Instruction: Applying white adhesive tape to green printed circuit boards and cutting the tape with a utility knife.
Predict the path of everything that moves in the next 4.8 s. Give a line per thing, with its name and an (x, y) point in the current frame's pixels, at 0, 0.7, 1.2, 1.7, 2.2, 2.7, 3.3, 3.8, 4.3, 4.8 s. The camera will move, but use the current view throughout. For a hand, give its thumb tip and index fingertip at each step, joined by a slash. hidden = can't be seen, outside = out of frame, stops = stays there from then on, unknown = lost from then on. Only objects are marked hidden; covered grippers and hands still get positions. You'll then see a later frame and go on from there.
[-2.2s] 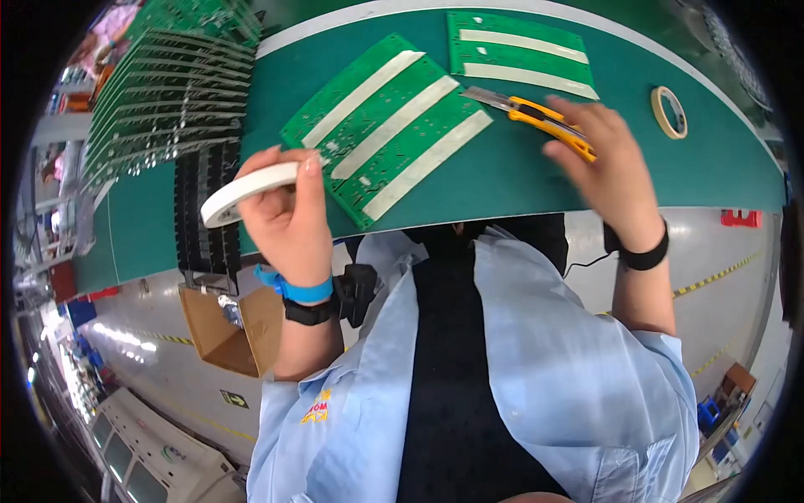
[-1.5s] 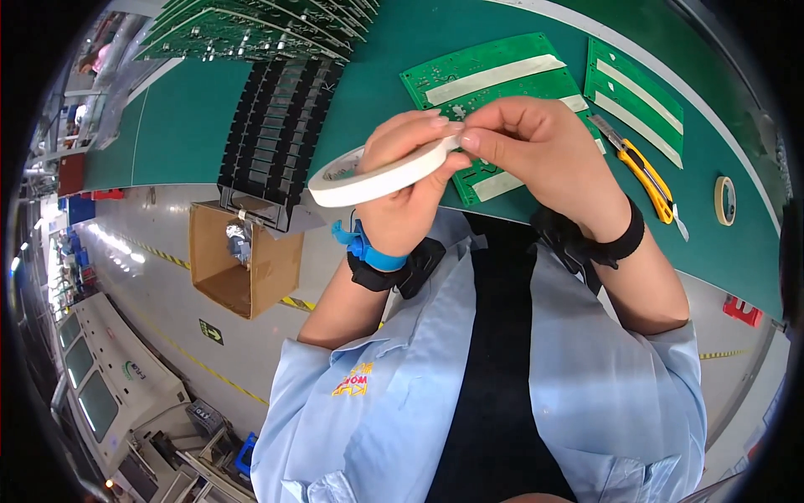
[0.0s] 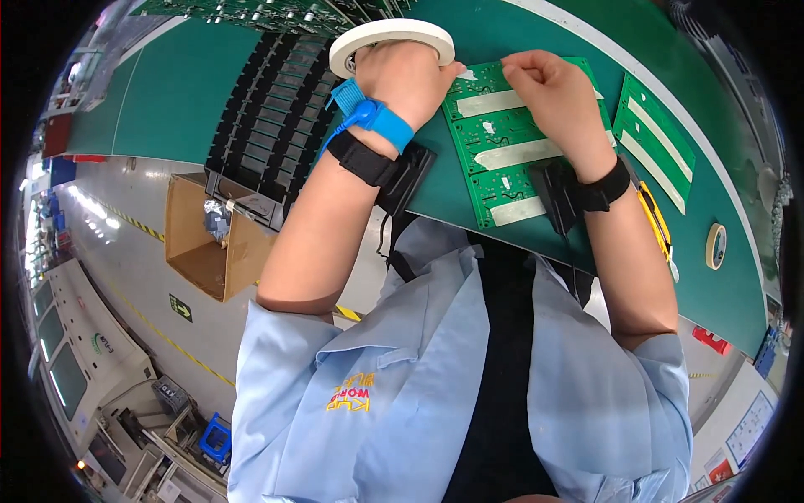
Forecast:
white tape roll: (391, 47) (419, 86) (435, 96) (442, 85) (451, 78) (454, 78) (449, 84) (438, 96) (436, 101) (435, 102)
green circuit board with three tape strips: (530, 141) (537, 187) (540, 219) (547, 217) stops
left hand: (457, 74)/(435, 65) (489, 124)/(467, 115) (499, 150)/(483, 141) (501, 151)/(483, 141) (499, 147)/(484, 135) (499, 146)/(486, 129) (498, 144)/(484, 132) (497, 146)/(475, 136) (494, 145)/(471, 137) (500, 153)/(473, 141)
right hand: (505, 72)/(508, 56) (533, 129)/(531, 94) (546, 170)/(547, 133) (548, 182)/(553, 133) (545, 184)/(550, 136) (537, 198)/(531, 152) (534, 200)/(523, 158) (534, 200)/(524, 159) (534, 200)/(523, 159) (542, 197)/(533, 157)

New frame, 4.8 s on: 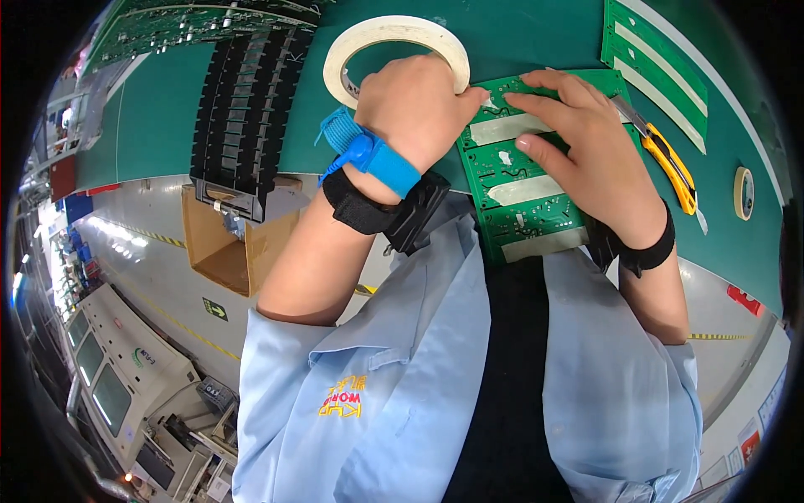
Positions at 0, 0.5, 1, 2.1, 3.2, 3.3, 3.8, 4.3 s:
green circuit board with three tape strips: (543, 169) (543, 169) (540, 168) (542, 169) (565, 163) stops
yellow utility knife: (662, 153) (662, 153) (662, 153) (662, 153) (654, 141) (656, 147) (649, 171) (517, 183)
right hand: (532, 143)/(511, 99) (528, 146)/(504, 103) (536, 139)/(512, 98) (539, 131)/(499, 97) (655, 147)/(657, 116) (670, 169)/(679, 142) (639, 207)/(651, 180) (529, 206)/(537, 168)

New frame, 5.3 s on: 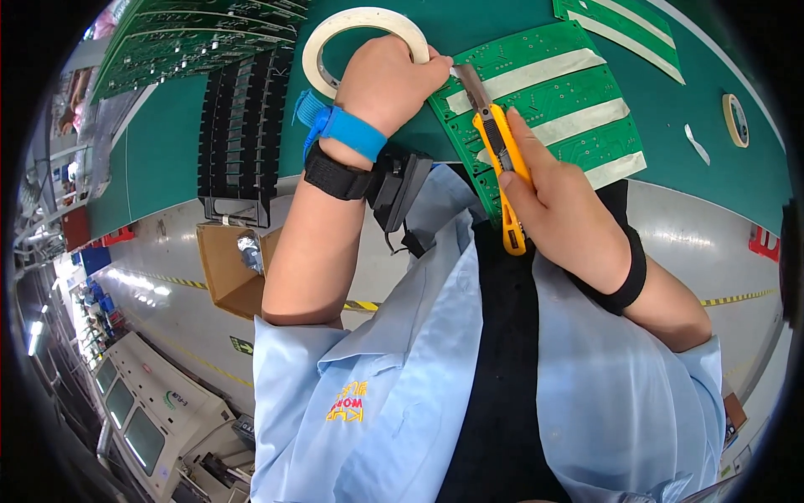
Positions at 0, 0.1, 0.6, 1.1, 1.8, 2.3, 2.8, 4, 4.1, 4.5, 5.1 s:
white tape roll: (364, 53) (364, 54) (368, 62) (370, 64) (374, 73) (371, 76) (352, 75) (351, 80) (350, 78) (387, 79) (414, 99)
yellow utility knife: (498, 151) (494, 151) (492, 153) (492, 152) (488, 154) (489, 154) (493, 153) (655, 92) stops
left hand: (445, 65)/(432, 70) (445, 67)/(431, 70) (448, 73)/(434, 70) (448, 70)/(435, 74) (449, 75)/(435, 84) (442, 89)/(439, 82) (434, 79)/(429, 78) (428, 70)/(431, 72) (427, 71)/(431, 70) (490, 90)/(495, 85) (506, 98)/(511, 90)
right hand: (509, 178)/(514, 126) (505, 180)/(512, 126) (503, 181)/(514, 114) (501, 184)/(513, 114) (499, 188)/(512, 134) (500, 185)/(511, 123) (507, 181)/(511, 122) (669, 102)/(669, 94) (666, 102)/(667, 97) (608, 123)/(604, 95) (648, 110)/(640, 113)

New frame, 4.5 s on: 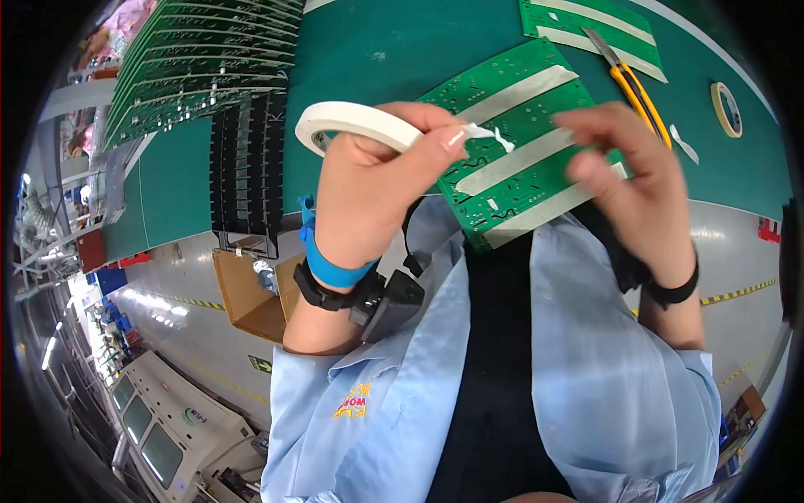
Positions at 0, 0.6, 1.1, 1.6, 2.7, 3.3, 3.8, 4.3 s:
white tape roll: (361, 133) (386, 149) (409, 161) (430, 182) (378, 227) (349, 166) (352, 149) (327, 153)
left hand: (453, 133)/(460, 125) (467, 139)/(477, 127) (455, 128)/(479, 113) (498, 177)/(514, 141) (461, 159)/(451, 130) (429, 120)/(407, 131) (419, 108)/(398, 114) (416, 121)/(394, 129)
right hand: (578, 144)/(575, 115) (622, 124)/(616, 127) (705, 138)/(703, 122) (607, 140)/(590, 100) (554, 149)/(559, 155) (477, 107)/(498, 110) (463, 96)/(484, 98) (439, 121)/(447, 109)

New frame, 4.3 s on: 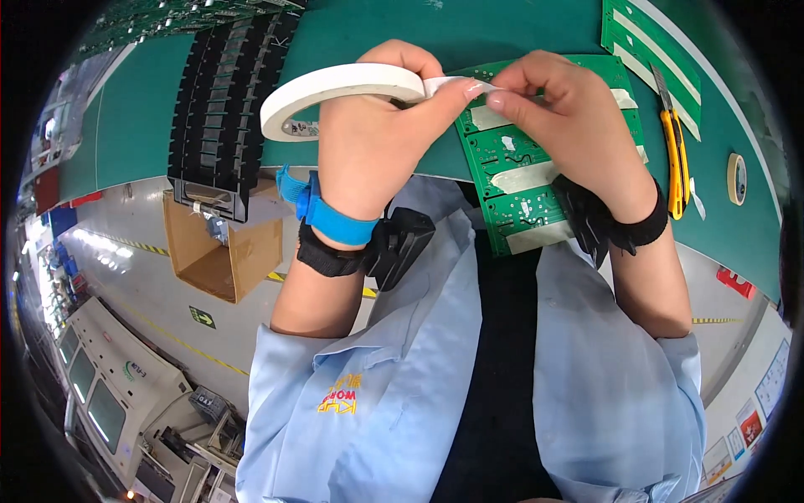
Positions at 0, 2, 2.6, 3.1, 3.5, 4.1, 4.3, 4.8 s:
white tape roll: (342, 99) (405, 195) (406, 244) (404, 202) (390, 209) (412, 235) (423, 259) (446, 240)
left hand: (470, 91)/(436, 91) (573, 157)/(577, 74) (559, 186)/(603, 77) (555, 186)/(568, 114) (556, 181)/(558, 175) (555, 182)/(575, 182) (553, 185)/(581, 188) (569, 161)/(580, 189)
right hand: (489, 99)/(496, 87) (569, 182)/(576, 173) (590, 208)/(585, 197) (598, 215)/(595, 200) (611, 186)/(623, 128) (596, 198)/(613, 196) (609, 194)/(619, 204) (604, 197)/(610, 212)

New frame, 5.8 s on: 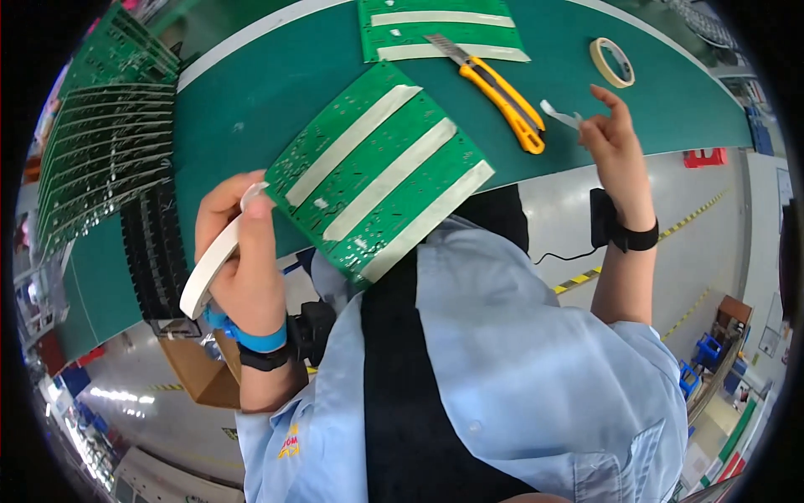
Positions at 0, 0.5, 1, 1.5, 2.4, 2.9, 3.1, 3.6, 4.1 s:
white tape roll: (214, 264) (226, 270) (277, 287) (325, 306) (312, 310) (270, 326) (246, 312) (273, 304) (276, 303)
left hand: (256, 194)/(256, 178) (271, 200)/(272, 188) (342, 237)/(333, 211) (387, 285)/(388, 250) (367, 278)/(359, 238) (320, 278)/(314, 272) (289, 259)/(284, 257) (321, 254)/(317, 247) (334, 251)/(320, 254)
right hand: (587, 118)/(588, 90) (571, 113)/(578, 89) (481, 188)/(477, 160) (393, 271)/(390, 252) (375, 262)/(382, 258) (383, 257)/(383, 252) (400, 174)/(398, 162) (361, 245)/(355, 222) (357, 242)/(361, 227)

